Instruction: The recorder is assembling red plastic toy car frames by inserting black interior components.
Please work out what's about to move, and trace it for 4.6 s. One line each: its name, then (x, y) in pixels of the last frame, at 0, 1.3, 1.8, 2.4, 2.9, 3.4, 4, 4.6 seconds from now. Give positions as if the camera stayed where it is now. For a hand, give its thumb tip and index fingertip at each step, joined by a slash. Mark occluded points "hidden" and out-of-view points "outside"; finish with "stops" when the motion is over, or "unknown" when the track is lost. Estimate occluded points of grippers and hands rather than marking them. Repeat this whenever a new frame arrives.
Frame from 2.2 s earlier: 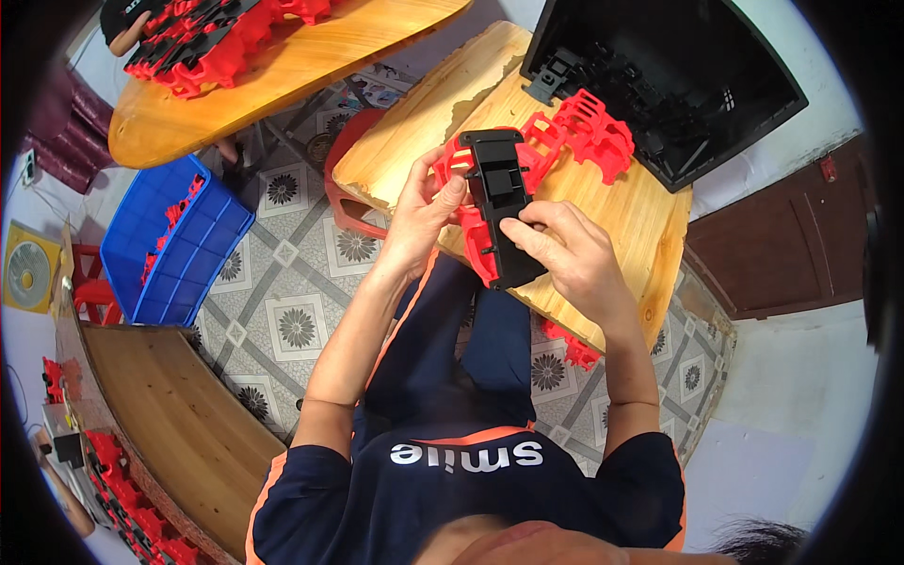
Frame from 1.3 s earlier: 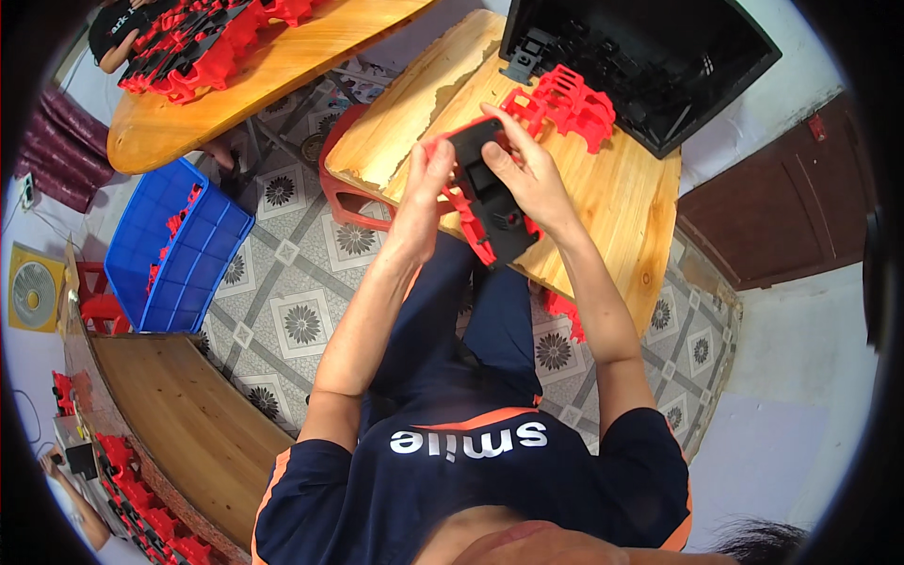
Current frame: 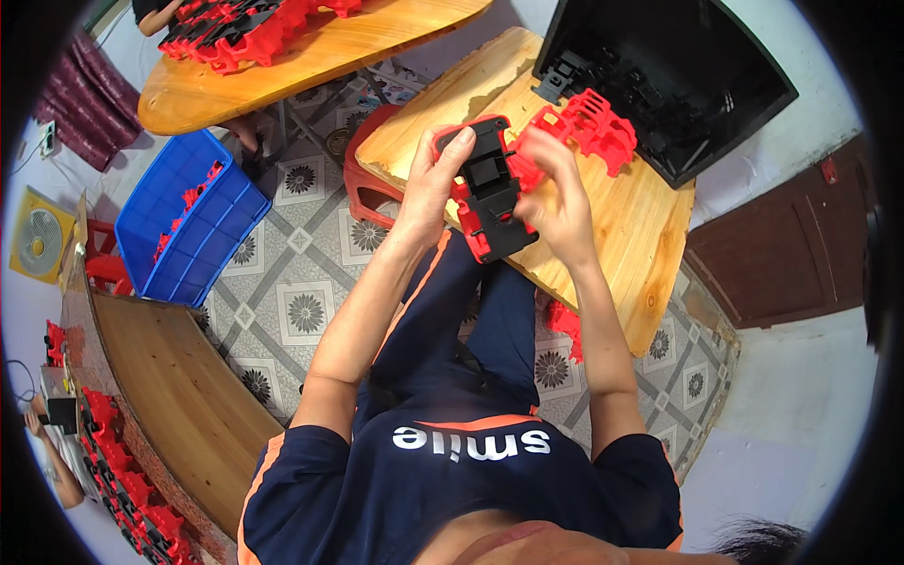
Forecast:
red toy car frame: (468, 202) hidden (177, 79) stops
black toy car interior piece: (493, 186) hidden (162, 65) stops
red toy car frame: (534, 144) (534, 144) (522, 142) (450, 155) (452, 174) (452, 195) (451, 187) (143, 137)
black toy car interior piece: (559, 78) (559, 78) (559, 78) (558, 77) (499, 124) (473, 175) (476, 193) (134, 125)
right hand: (510, 198)/(530, 146) (530, 229)/(529, 214) (527, 163)/(540, 146) (556, 80)/(560, 75) (537, 155)/(528, 133) (502, 220)/(497, 195) (487, 150)/(481, 130) (516, 192)/(517, 169)

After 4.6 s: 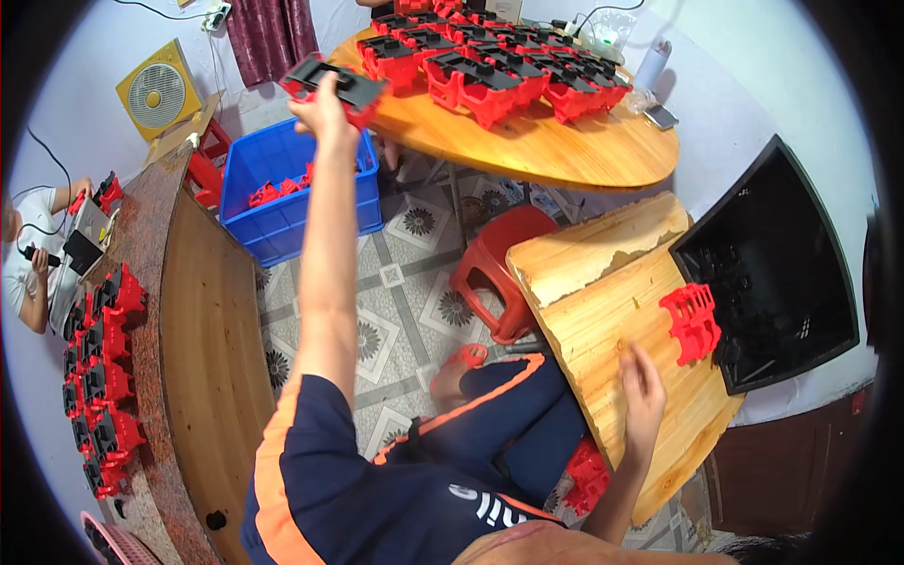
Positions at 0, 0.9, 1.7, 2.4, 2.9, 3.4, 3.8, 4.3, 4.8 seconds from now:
red toy car frame: (336, 99) (366, 65) (465, 87) (465, 87) (465, 87) hidden hidden hidden hidden
black toy car interior piece: (336, 82) (370, 46) (471, 60) (471, 60) (471, 60) hidden hidden hidden hidden
red toy car frame: (692, 321) (692, 321) (638, 338) (664, 340) (580, 368) (578, 366) (570, 385) (557, 390) (298, 222)
black toy car interior piece: hidden hidden hidden (733, 347) (664, 394) (668, 391) (603, 382) (577, 389) (328, 220)
red toy car frame: hidden hidden (668, 331) (651, 328) (639, 325) stops
left hand: (338, 73)/(304, 91) (393, 21)/(376, 38) (660, 334)/(652, 269) (669, 332)/(654, 279) (569, 339)/(566, 315) (568, 349)/(561, 310) (577, 368)/(566, 308) (583, 374)/(561, 316) (321, 224)/(269, 207)
right hand: (629, 366)/(636, 345) (626, 438)/(630, 432) (638, 363)/(634, 351) (721, 335)/(739, 333) (685, 417)/(692, 418) (666, 414)/(675, 403) (595, 418)/(616, 405) (583, 387)/(612, 350) (510, 344)/(503, 291)

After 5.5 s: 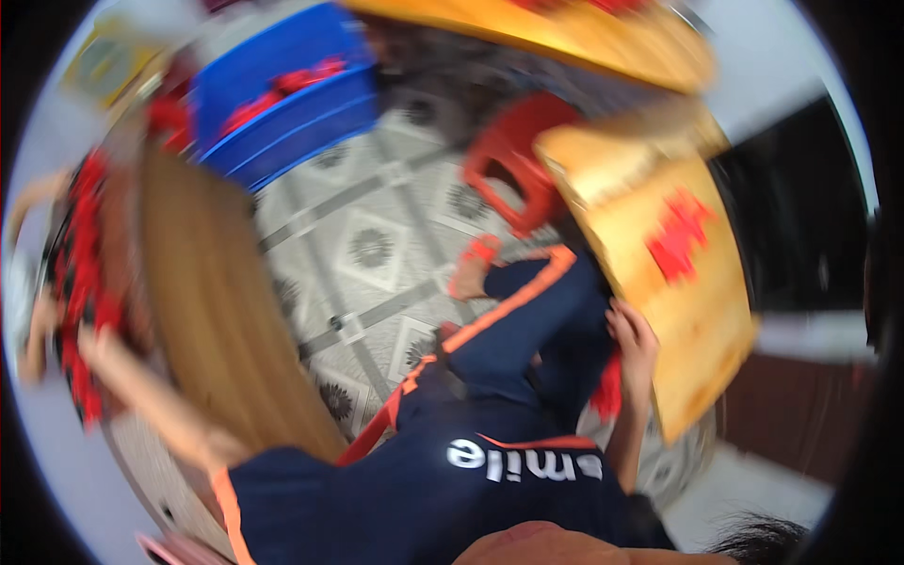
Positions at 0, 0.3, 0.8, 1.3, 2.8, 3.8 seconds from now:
red toy car frame: (679, 236) (679, 236) (611, 211) (607, 223) (614, 251) (618, 283)
black toy car interior piece: hidden hidden hidden hidden (703, 274) (657, 306)
left hand: (172, 165)/(173, 161) (157, 161)/(163, 152) (631, 209)/(594, 161) (611, 207)/(591, 184) (631, 245)/(616, 212) (658, 318)/(643, 236)
right hand: (620, 316)/(618, 301) (676, 280)/(701, 273) (609, 304)/(624, 257) (801, 238)/(805, 248) (694, 269)/(702, 265) (677, 284)/(682, 265)

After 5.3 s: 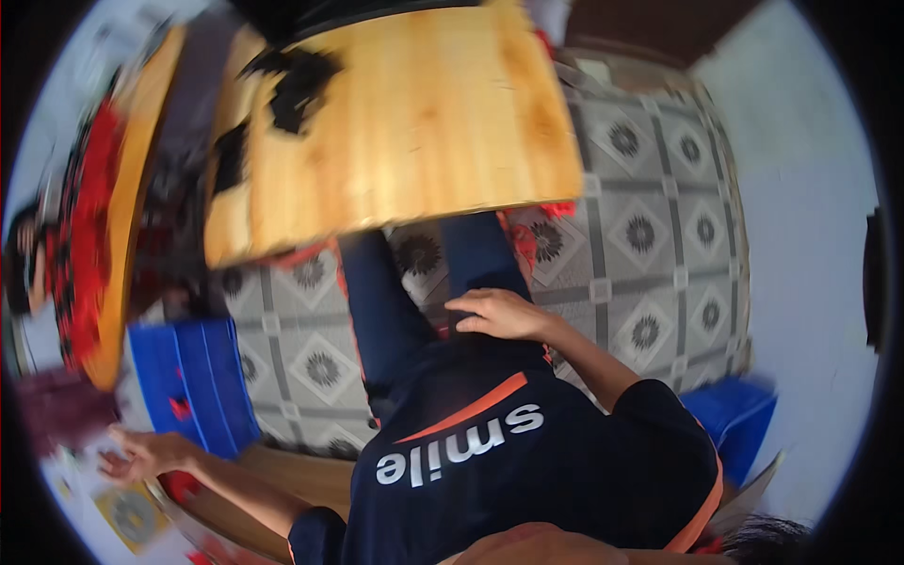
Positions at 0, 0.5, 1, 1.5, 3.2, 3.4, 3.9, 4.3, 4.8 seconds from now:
long stack of red car frames: hidden (519, 113) (519, 111) (522, 115) (392, 139) (373, 163) (370, 171) (373, 122) (347, 119)
red toy car frame: hidden hidden hidden hidden (684, 23) (577, 73) (584, 122) (561, 99) (609, 47)
left hand: (106, 424)/(96, 453) (437, 262)/(433, 260) (477, 209)/(494, 226) (504, 207)/(500, 210) (279, 249)/(228, 259) (266, 251)/(221, 233) (383, 248)/(332, 211) (383, 151)/(328, 121) (539, 171)/(505, 84)
right hand: (459, 329)/(449, 305) (570, 168)/(575, 159) (495, 61)/(493, 36) (491, 56)/(482, 45) (549, 87)/(589, 54) (514, 172)/(516, 151) (629, 111)/(660, 97) (566, 95)/(597, 93) (650, 99)/(649, 100)

